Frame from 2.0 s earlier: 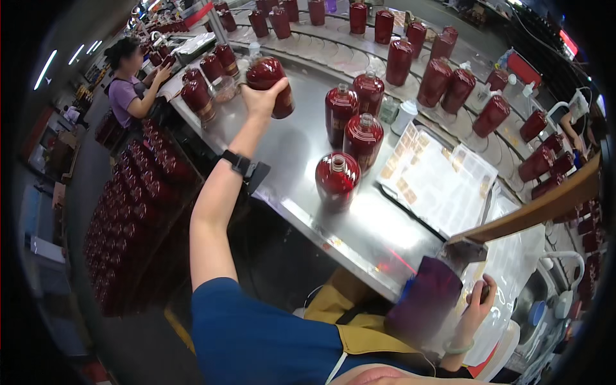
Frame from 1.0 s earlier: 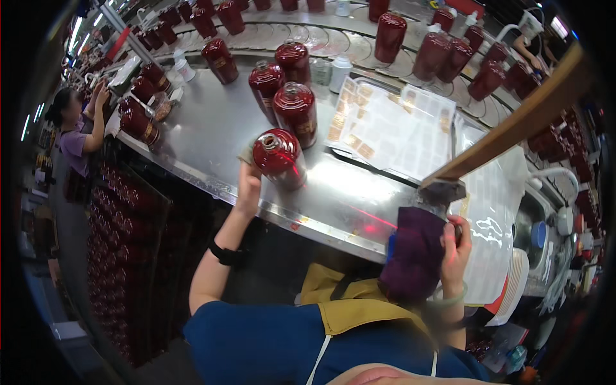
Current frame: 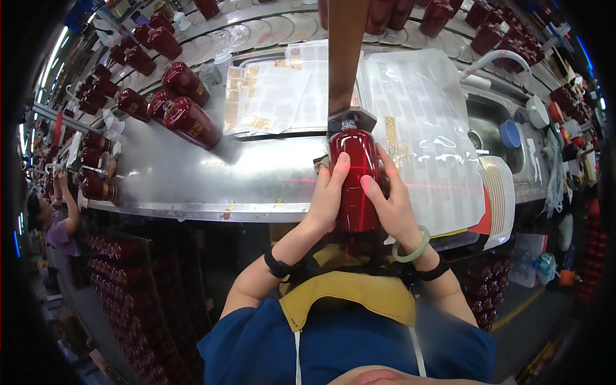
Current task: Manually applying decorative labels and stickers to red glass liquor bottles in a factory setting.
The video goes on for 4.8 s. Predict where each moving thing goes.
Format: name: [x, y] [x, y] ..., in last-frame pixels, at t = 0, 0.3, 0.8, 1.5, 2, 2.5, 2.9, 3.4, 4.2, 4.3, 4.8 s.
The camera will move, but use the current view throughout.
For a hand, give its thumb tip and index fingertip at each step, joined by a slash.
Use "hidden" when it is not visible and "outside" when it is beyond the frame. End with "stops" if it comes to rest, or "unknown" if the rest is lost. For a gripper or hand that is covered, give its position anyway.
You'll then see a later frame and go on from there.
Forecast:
red glass bottle: hidden hidden [166, 42] [166, 42] [166, 42] [166, 42] [166, 42] [291, 7] [205, 144] [200, 155] [196, 162]
red glass bottle: hidden hidden [198, 24] [198, 24] [198, 24] [198, 24] [198, 24] outside [365, 5] [315, 12] [232, 144]
small dark green squeegee: [385, 184] [388, 185] [383, 179] [385, 181] [385, 178] [385, 180] [388, 170] hidden hidden hidden hidden
left hand: [342, 156]/[353, 162] [349, 154]/[357, 158] [313, 112]/[302, 95] [284, 79]/[272, 75] [277, 67]/[276, 63] [271, 73]/[269, 69] [294, 32]/[268, 9] [306, 6]/outside [231, 146]/[198, 125] [221, 154]/[188, 137] [214, 159]/[181, 148]
right hand: [363, 180]/[377, 147] [369, 178]/[382, 145] [362, 177]/[376, 145] [363, 182]/[378, 149] [362, 185]/[378, 149] [360, 186]/[377, 150] [370, 177]/[375, 150] [346, 1]/outside [379, 7]/outside [339, 15]/outside [259, 142]/[226, 135]

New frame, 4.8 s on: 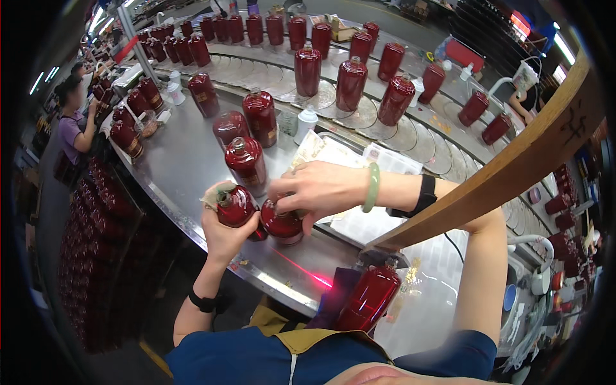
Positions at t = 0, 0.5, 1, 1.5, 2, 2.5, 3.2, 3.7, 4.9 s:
red glass bottle: [307, 71] [307, 71] [307, 71] [416, 125] [436, 83] [185, 149] [204, 178] stops
red glass bottle: [351, 85] [351, 85] [351, 85] [429, 128] [494, 179] outside [223, 246] [230, 240] [203, 224]
red glass bottle: [396, 100] [423, 123] [446, 140] [469, 167] [492, 199] [489, 341] [353, 312] [274, 275] [246, 252]
left hand: [256, 214]/[230, 184] [220, 186]/[200, 140] [376, 74]/[350, 51] [438, 117]/[420, 92] [450, 67]/[418, 39] [169, 106]/[165, 60] [212, 173]/[197, 153] [176, 207]/[174, 168] [201, 267]/[176, 234]
right hand: [307, 232]/[281, 210] [429, 99]/[413, 73] [442, 114]/[430, 90] [463, 139]/[466, 140] [505, 161]/[505, 162] [522, 298]/[522, 299] [231, 253]/[235, 246] [217, 244]/[231, 230] [249, 250]/[247, 240]

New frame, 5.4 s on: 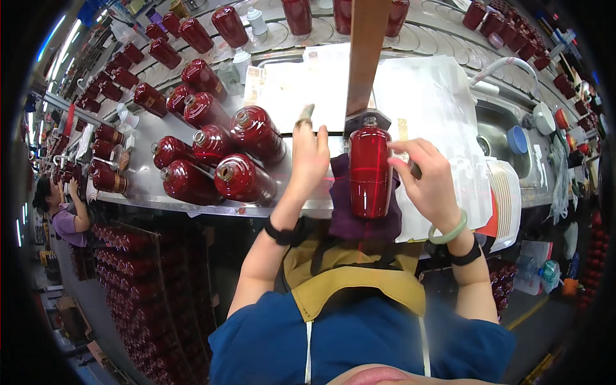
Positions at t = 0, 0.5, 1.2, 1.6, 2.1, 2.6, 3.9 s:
small dark green squeegee: [414, 169] [416, 196] [400, 204] [391, 208] [410, 165] [399, 149] [401, 150]
left hand: [321, 128]/[311, 107] [327, 91]/[323, 77] [323, 137]/[329, 127] [323, 132]/[329, 117] [370, 189]/[381, 172] [373, 171]/[346, 144] unknown
right hand: [391, 164]/[391, 150] [399, 190]/[402, 177] [362, 229]/[386, 164] [374, 216]/[394, 164] [389, 161]/[390, 143] [371, 150]/[376, 135] [370, 147]/[377, 137]

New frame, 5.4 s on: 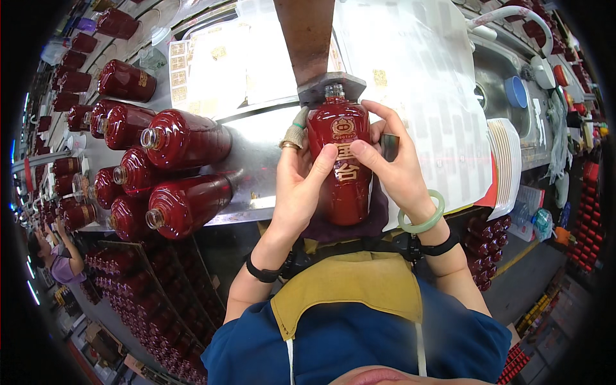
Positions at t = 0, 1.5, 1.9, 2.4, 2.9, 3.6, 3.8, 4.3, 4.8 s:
small dark green squeegee: [389, 146] hidden [397, 146] [385, 152] [378, 167] [365, 193] [373, 127] [311, 99] [341, 123]
right hand: [349, 147]/[361, 107] [357, 112]/[333, 93] [359, 154]/[367, 113] [354, 164]/[368, 114] [358, 110]/[342, 88] [381, 195]/[377, 190] [388, 132]/[395, 118] [323, 89]/[321, 78] [369, 133]/[360, 127]

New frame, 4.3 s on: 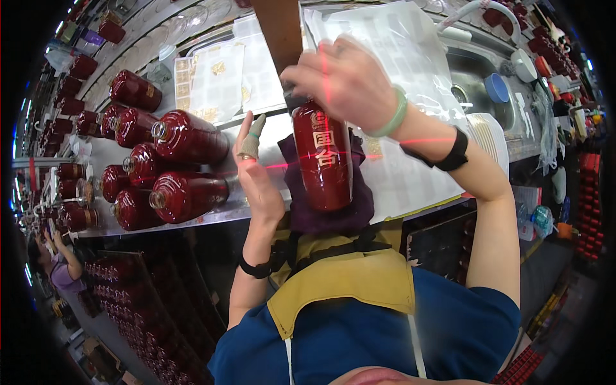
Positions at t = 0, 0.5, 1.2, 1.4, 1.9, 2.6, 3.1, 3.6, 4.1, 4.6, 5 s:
gold band label with green emblem: hidden hidden [411, 102] [437, 103] [449, 95] [335, 208] [331, 174] stops
small dark green squeegee: [294, 99] [320, 118] hidden hidden hidden [399, 189] [382, 167] [377, 164] stops
left hand: [246, 166]/[256, 117] [256, 154]/[279, 127] [246, 161]/[267, 136] [247, 153]/[269, 132] [220, 170]/[248, 138] [307, 216]/[311, 193] [305, 178]/[299, 166] [302, 175]/[296, 161] [303, 175]/[296, 159] [304, 176]/[298, 160] [306, 175]/[295, 155]
right hand: [304, 90]/[301, 80] [346, 126]/[335, 119] [422, 101]/[418, 94] [444, 96]/[450, 93] [459, 94]/[470, 101] [365, 206]/[373, 198] [353, 172]/[361, 168] stops

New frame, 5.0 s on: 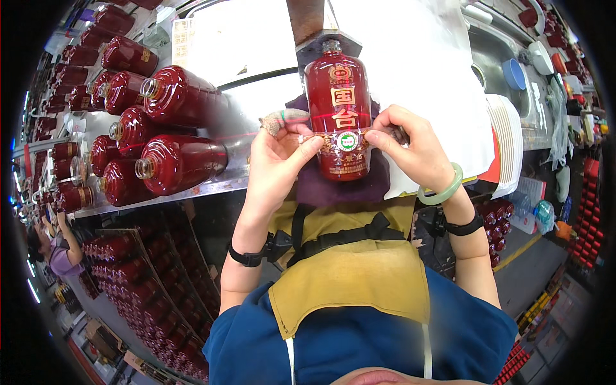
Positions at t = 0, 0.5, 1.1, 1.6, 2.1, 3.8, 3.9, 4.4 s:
gold character decal: [343, 96] [343, 96] [342, 95] [342, 95] [343, 95] [325, 101] [321, 99] [314, 95]
small dark green squeegee: [398, 135] [400, 135] [396, 142] [392, 141] [398, 134] [393, 137] [391, 137] [384, 134]
left hand: [318, 141]/[306, 118] [315, 160]/[286, 116] [336, 151]/[308, 107] [339, 154]/[308, 103] [335, 150]/[308, 103] [344, 169]/[334, 138] [342, 171]/[327, 138] [334, 166]/[323, 135]
right hand: [368, 137]/[375, 136] [368, 138]/[377, 136] [359, 159]/[373, 105] [357, 157]/[365, 106] [396, 134]/[393, 108] [367, 135]/[371, 115] [365, 137]/[369, 115] [358, 138]/[356, 114]

